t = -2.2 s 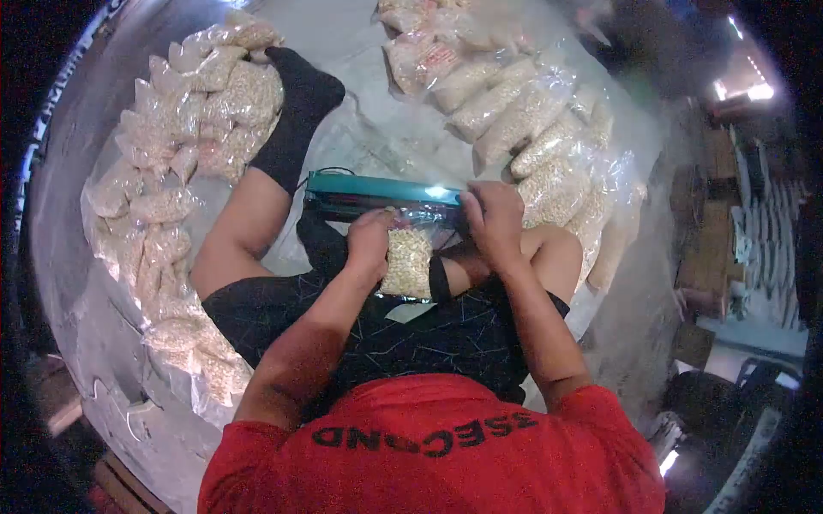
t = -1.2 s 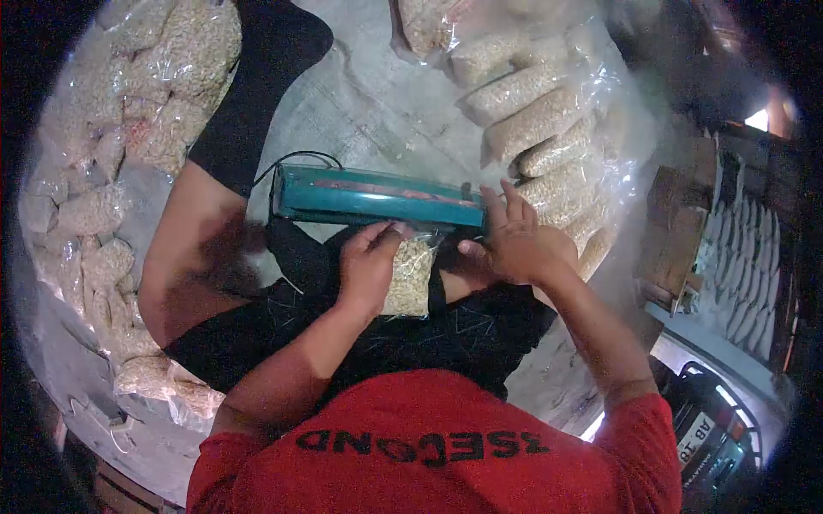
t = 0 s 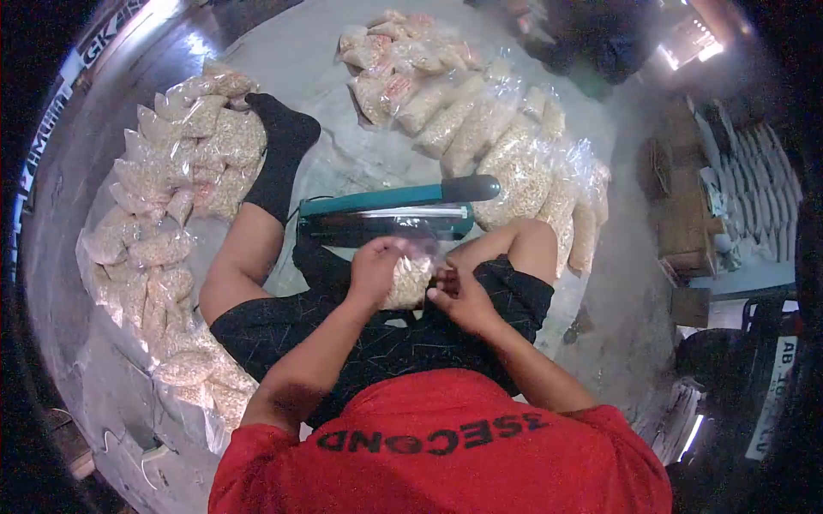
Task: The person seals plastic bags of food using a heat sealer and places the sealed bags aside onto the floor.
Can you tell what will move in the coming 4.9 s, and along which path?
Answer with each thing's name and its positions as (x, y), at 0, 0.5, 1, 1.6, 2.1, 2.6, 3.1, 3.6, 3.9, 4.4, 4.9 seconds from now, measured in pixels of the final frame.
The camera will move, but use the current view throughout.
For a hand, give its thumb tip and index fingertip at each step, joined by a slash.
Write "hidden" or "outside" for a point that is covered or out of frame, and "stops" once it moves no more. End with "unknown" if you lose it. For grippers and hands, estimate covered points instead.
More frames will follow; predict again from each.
teal heat sealer: (390, 211) (390, 211) (390, 211) (390, 211) (376, 211) (371, 216) (372, 217) (373, 216) (378, 216) (390, 212) (390, 212)
small clear bag of soybeans: (410, 276) (410, 281) (401, 270) (400, 272) (408, 277) (418, 286) (417, 288) (410, 272) (407, 266) (407, 265) (404, 292)
left hand: (402, 243)/(406, 247) (406, 252)/(411, 257) (393, 233)/(397, 231) (386, 227)/(394, 227) (388, 228)/(395, 229) (387, 228)/(392, 225) (385, 227)/(392, 226) (387, 228)/(395, 228) (391, 229)/(395, 228) (391, 227)/(396, 227) (356, 277)/(368, 261)
right hand: (430, 292)/(446, 262) (423, 299)/(426, 270) (424, 277)/(427, 263) (450, 153)/(463, 136) (435, 177)/(444, 175) (432, 178)/(439, 174) (429, 178)/(440, 177) (431, 178)/(446, 179) (432, 177)/(450, 179) (466, 220)/(496, 197) (414, 341)/(397, 311)

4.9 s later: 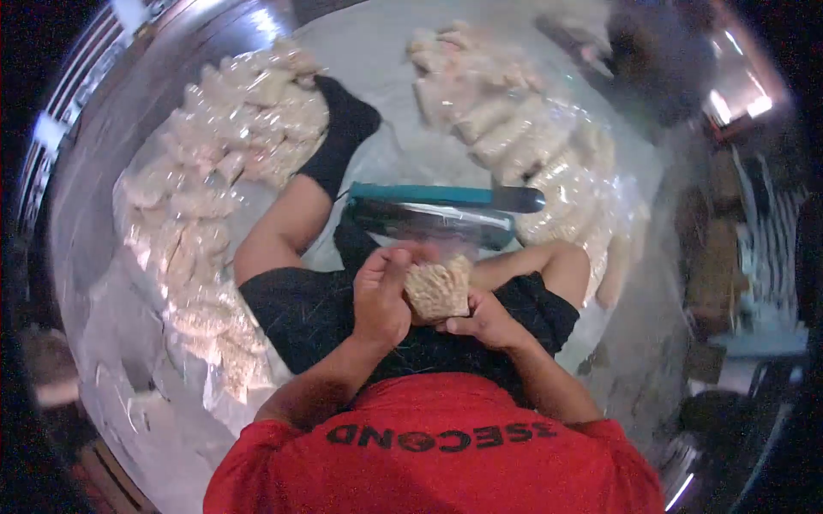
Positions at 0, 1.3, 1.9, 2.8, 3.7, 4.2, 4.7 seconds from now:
small clear bag of soybeans: (437, 287) (242, 349) hidden hidden hidden hidden hidden
small clear bag of soybeans: hidden hidden (499, 78) (455, 290) (451, 292) (446, 277) (441, 268)
left hand: (401, 255)/(414, 244) (197, 313)/(203, 307) (282, 241)/(256, 228) (454, 268)/(449, 263) (429, 256)/(431, 256) (431, 231)/(438, 236) (428, 219)/(436, 221)
right hand: (440, 331)/(429, 301) (492, 206)/(468, 202) (514, 68)/(522, 69) (473, 268)/(478, 261) (487, 266)/(487, 267) (477, 240)/(468, 252) (470, 228)/(465, 228)

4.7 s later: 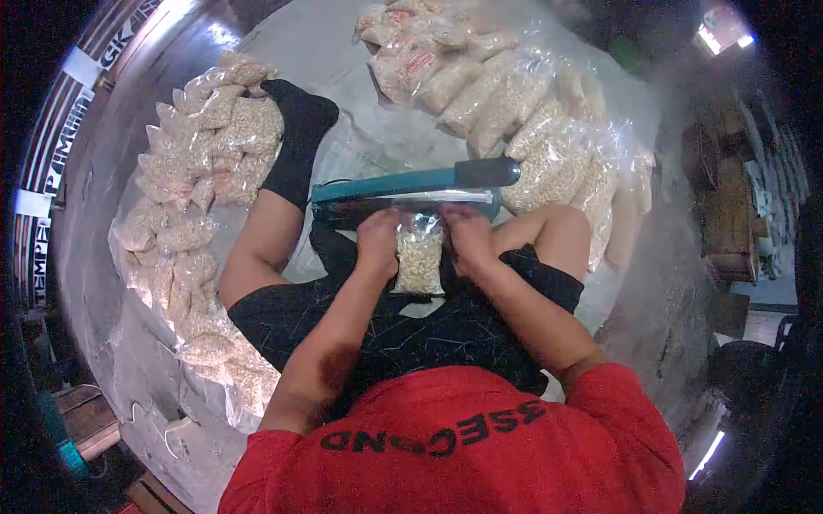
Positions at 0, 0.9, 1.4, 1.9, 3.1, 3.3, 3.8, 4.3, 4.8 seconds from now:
teal heat sealer: (408, 194) (408, 194) (392, 202) (391, 196) (397, 202) (400, 197) (407, 196) stops
small clear bag of soybeans: (419, 260) (416, 256) (415, 256) (413, 246) (417, 252) (417, 253) (419, 285) (231, 388) hidden
left hand: (396, 210)/(406, 210) (395, 206)/(402, 209) (396, 211)/(405, 215) (395, 217)/(401, 218) (401, 214)/(406, 214) (399, 211)/(407, 213) (378, 262)/(396, 257) (249, 364)/(235, 353) (257, 264)/(228, 255)
right hand: (444, 210)/(440, 210) (460, 209)/(467, 210) (455, 166)/(467, 170) (451, 164)/(463, 164) (453, 170)/(474, 170) (468, 160)/(491, 139) (418, 323)/(413, 288) (376, 332)/(377, 309) (427, 67)/(440, 63)

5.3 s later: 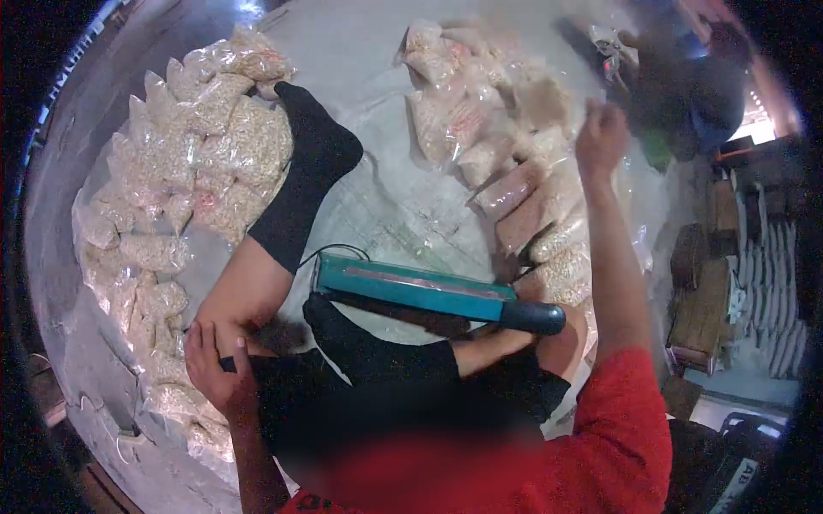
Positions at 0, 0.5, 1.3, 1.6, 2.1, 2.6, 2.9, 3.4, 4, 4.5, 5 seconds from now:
teal heat sealer: (424, 294) (424, 294) (424, 294) (424, 294) (424, 294) (424, 294) (424, 294) (424, 294) (423, 316) (406, 291) (406, 287)
small clear bag of soybeans: (543, 103) (452, 417) (438, 411) (439, 410) (435, 403) (432, 385) (426, 366) (423, 353) (421, 352) (424, 354) (424, 344)
left hand: (234, 340)/(208, 324) (460, 409)/(439, 372) (421, 383)/(417, 373) (417, 390)/(416, 381) (415, 363)/(411, 357) (415, 349)/(423, 345) (414, 321)/(422, 318) (409, 308)/(416, 309) stops
right hand: (593, 103)/(593, 108) (484, 386)/(483, 377) (478, 394)/(478, 379) (477, 396)/(471, 389) (478, 371)/(473, 367) (479, 356)/(467, 355) (466, 322)/(459, 322) (462, 311)/(457, 316) (516, 305)/(519, 302) (477, 327)/(503, 276) (483, 343)/(504, 265)

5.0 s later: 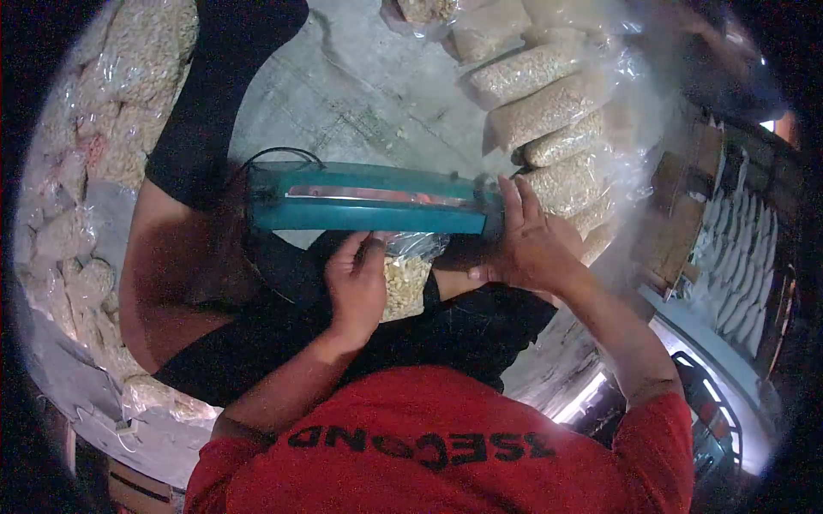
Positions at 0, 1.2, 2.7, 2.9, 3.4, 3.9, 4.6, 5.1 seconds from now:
teal heat sealer: (377, 204) (405, 207) stops
small clear bag of soybeans: (405, 281) (410, 302) hidden hidden hidden hidden hidden hidden
small clear bag of soybeans: hidden hidden (474, 24) outside (645, 422) (434, 369) (444, 386) (446, 389)
left hand: (381, 236)/(390, 234) (398, 260)/(403, 258) (173, 290)/(131, 294) (173, 287)/(133, 289) (450, 469)/(403, 463) (429, 377)/(426, 367) (438, 409)/(432, 409) (434, 393)/(434, 381)
right hand: (476, 274)/(510, 177) (461, 328)/(501, 294) outside outside (718, 398)/(737, 379) (464, 345)/(465, 332) (472, 353)/(465, 339) (485, 360)/(476, 346)

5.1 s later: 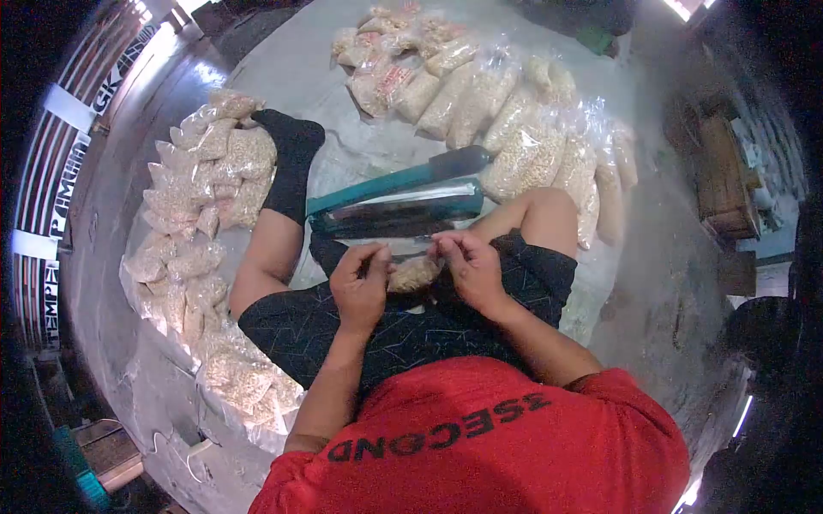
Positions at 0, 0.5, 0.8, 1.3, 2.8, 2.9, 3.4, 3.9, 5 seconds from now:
teal heat sealer: (396, 197) (396, 197) (396, 197) (396, 197) (396, 197) (396, 197) (381, 204) stops
small clear bag of soybeans: (413, 272) (417, 270) (418, 269) (412, 256) (410, 253) (410, 250) (407, 248) (406, 242) (410, 250)
left hand: (384, 251)/(384, 243) (384, 242)/(383, 236) (393, 248)/(392, 240) (385, 215)/(386, 220) (390, 211)/(396, 212) (388, 208)/(396, 208) (390, 213)/(397, 212) (387, 215)/(395, 217) (392, 212)/(401, 214)
right hand: (439, 243)/(434, 239) (444, 235)/(440, 234) (443, 234)/(439, 234) (435, 207)/(430, 222) (427, 188)/(437, 185) (429, 130)/(439, 122) (427, 167)/(436, 169) stops

